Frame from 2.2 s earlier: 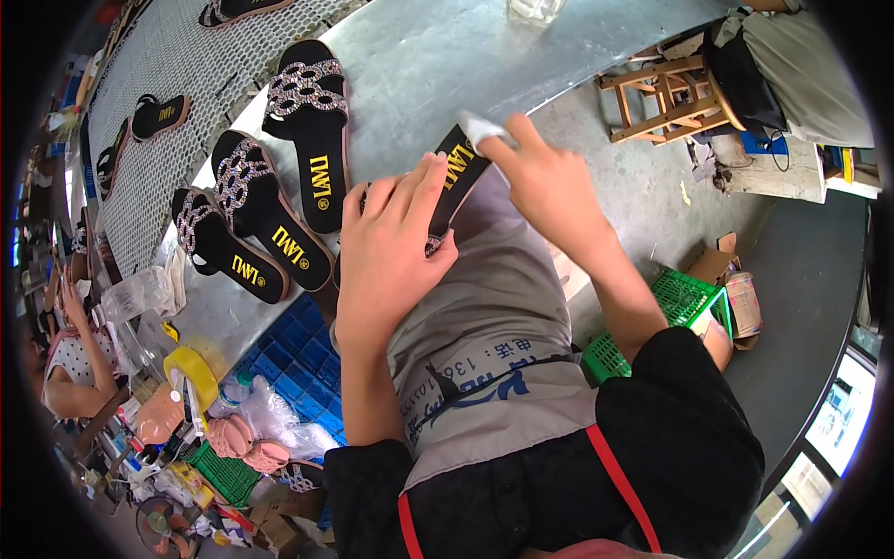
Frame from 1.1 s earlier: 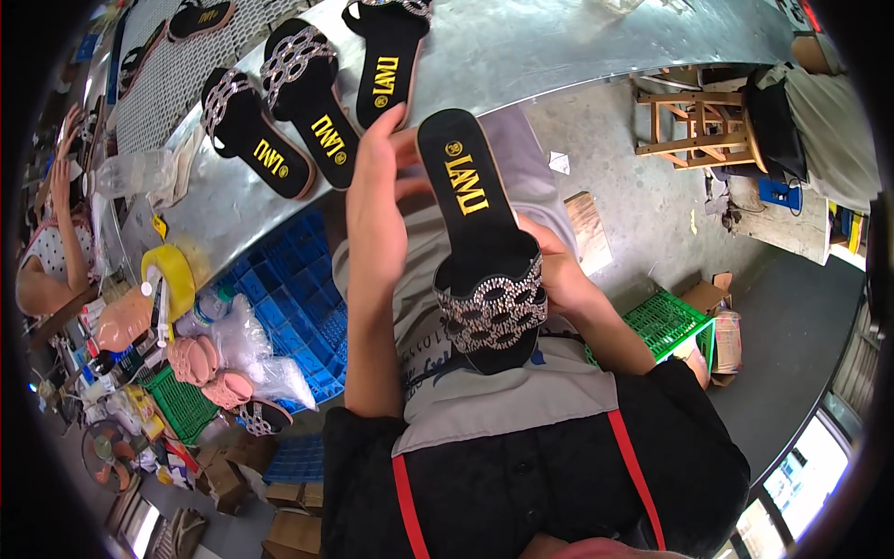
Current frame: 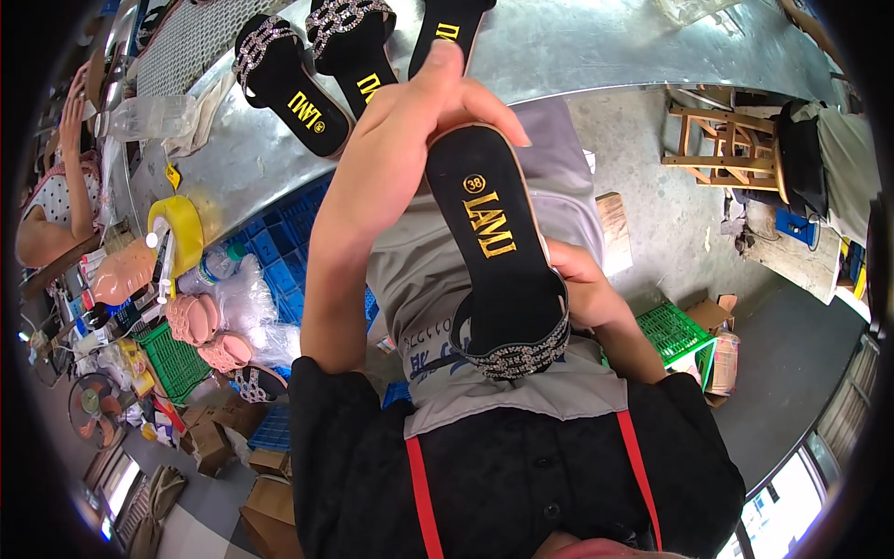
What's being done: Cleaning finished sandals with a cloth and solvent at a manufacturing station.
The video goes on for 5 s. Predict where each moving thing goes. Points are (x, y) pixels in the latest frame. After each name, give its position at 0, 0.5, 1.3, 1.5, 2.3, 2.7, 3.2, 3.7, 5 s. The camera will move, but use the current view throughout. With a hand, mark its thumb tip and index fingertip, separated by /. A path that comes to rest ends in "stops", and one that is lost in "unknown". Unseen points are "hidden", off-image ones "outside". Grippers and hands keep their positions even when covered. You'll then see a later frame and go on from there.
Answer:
black rhinestone sandal: (500, 252) (492, 256) (504, 266) (496, 262) (511, 286) (534, 260) (528, 267) (523, 257) (531, 246)
white cloth: hidden hidden (439, 279) (433, 282) (431, 294) (456, 271) (441, 296) (579, 190) (555, 150)
left hand: (460, 59)/(506, 124) (496, 79)/(490, 156) (551, 119)/(537, 109) (575, 79)/(535, 138) (650, 170)/(558, 163) (505, 96)/(471, 117) (317, 146)/(400, 192) (434, 143)/(548, 146) (492, 171)/(561, 201)
right hand: (524, 283)/(493, 255) (518, 284)/(485, 256) (441, 261)/(425, 277) (427, 283)/(417, 293) (451, 274)/(417, 309) (461, 286)/(428, 296) (454, 298)/(428, 326) (521, 215)/(499, 211) (577, 188)/(547, 153)

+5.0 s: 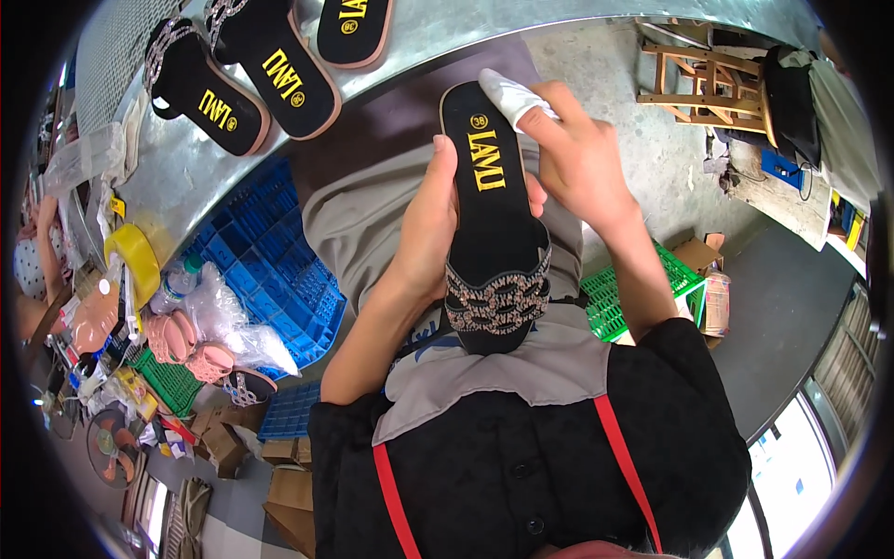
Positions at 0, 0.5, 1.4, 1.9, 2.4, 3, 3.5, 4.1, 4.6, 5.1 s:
black rhinestone sandal: (492, 217) (529, 223) (521, 202) outside stops
white cloth: (513, 99) (559, 126) (621, 92) (570, 131) (561, 236) (552, 263) (630, 179) (718, 146) (705, 178) (662, 189)
clear plastic solvent bottle: hidden hidden hidden outside outside outside outside outside (674, 121) (631, 214)
left hand: (436, 134)/(524, 158) (484, 139)/(567, 193) (488, 120)/(563, 157) outside (533, 224)/(560, 208) (528, 168)/(525, 145) (591, 65)/(585, 29) unknown
right hand: (543, 139)/(502, 103) (604, 152)/(578, 135) (642, 121)/(615, 101) (570, 163)/(551, 118) (534, 257)/(509, 258) (584, 293)/(561, 271) (685, 221)/(677, 203) (739, 127)/(727, 121) (714, 166)/(708, 148) (664, 189)/(659, 173)

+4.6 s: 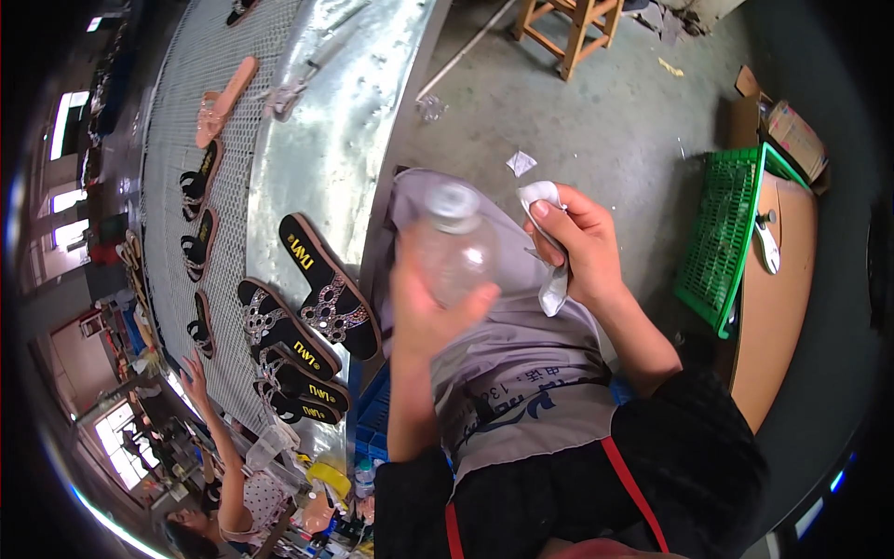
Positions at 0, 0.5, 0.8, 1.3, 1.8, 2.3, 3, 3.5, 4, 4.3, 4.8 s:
black rhinestone sandal: (327, 286) (327, 286) (327, 286) (327, 286) (327, 286) (332, 287) (354, 270) (373, 249) stops
white cloth: (545, 224) (556, 242) (556, 236) (584, 189) (544, 220) (531, 240) (477, 264) (433, 202) (429, 216) (428, 217) (414, 206)
clear plastic solvent bottle: (455, 252) (524, 315) (523, 314) (436, 191) (283, 172) stops
left hand: (484, 285)/(441, 220) (529, 308)/(540, 286) (520, 298)/(543, 294) (486, 231)/(428, 164) (293, 160)/(263, 140) (361, 323)/(332, 267) (396, 297)/(388, 240) (410, 250)/(393, 202) (404, 257)/(390, 205) stops
right hand: (538, 205)/(523, 194) (556, 241)/(541, 234) (559, 244)/(544, 235) (581, 197)/(567, 181) (542, 219)/(527, 211) (528, 234)/(513, 224) (473, 264)/(459, 255) (453, 221)/(433, 204) (458, 249)/(429, 219) (451, 251)/(425, 218) (445, 249)/(420, 218)

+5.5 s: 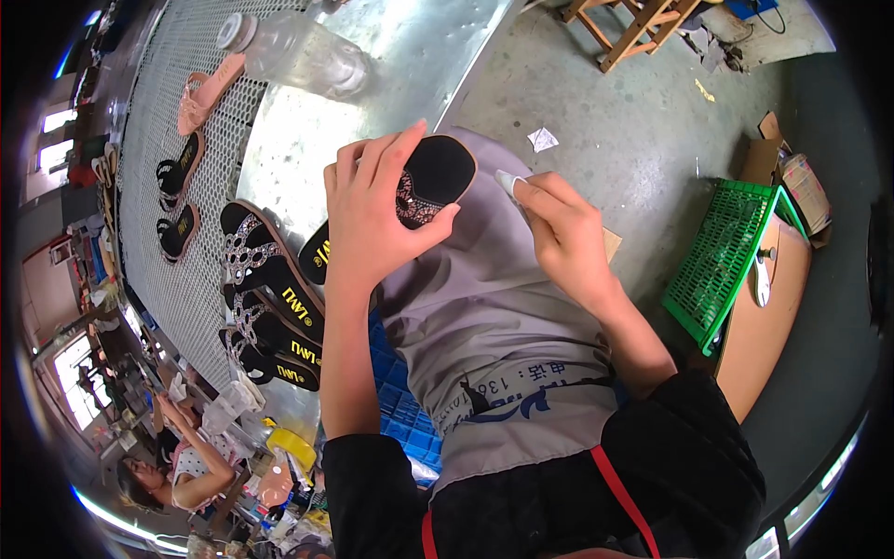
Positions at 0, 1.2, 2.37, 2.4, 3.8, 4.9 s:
black rhinestone sandal: (402, 198) (192, 309) hidden hidden hidden hidden
white cloth: (508, 183) (530, 222) (495, 268) (494, 267) (439, 229) (417, 174)
black rhinestone sandal: (271, 266) (271, 266) (296, 261) (297, 257) (340, 228) (334, 228)
left hand: (438, 210)/(419, 127) (208, 329)/(182, 311) (341, 310)/(328, 281) (346, 305)/(333, 275) (385, 239)/(369, 165) (386, 238)/(362, 165)
right hand: (528, 209)/(509, 188) (531, 217)/(527, 218) (492, 263)/(475, 258) (490, 263)/(473, 258) (468, 225)/(458, 217) (464, 192)/(425, 188)

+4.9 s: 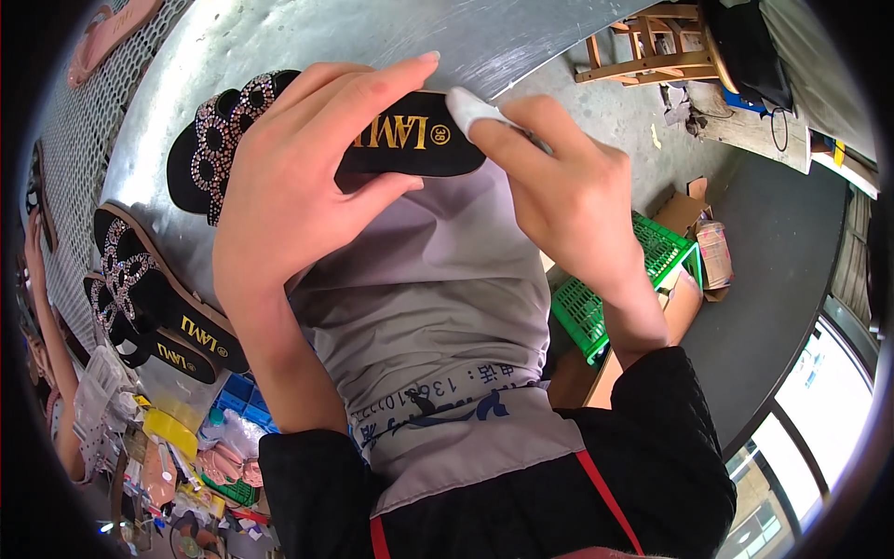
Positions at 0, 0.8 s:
white cloth: (472, 112) (487, 150)
left hand: (393, 180)/(432, 63) (381, 174)/(410, 73)
right hand: (519, 161)/(482, 135) (492, 194)/(478, 176)

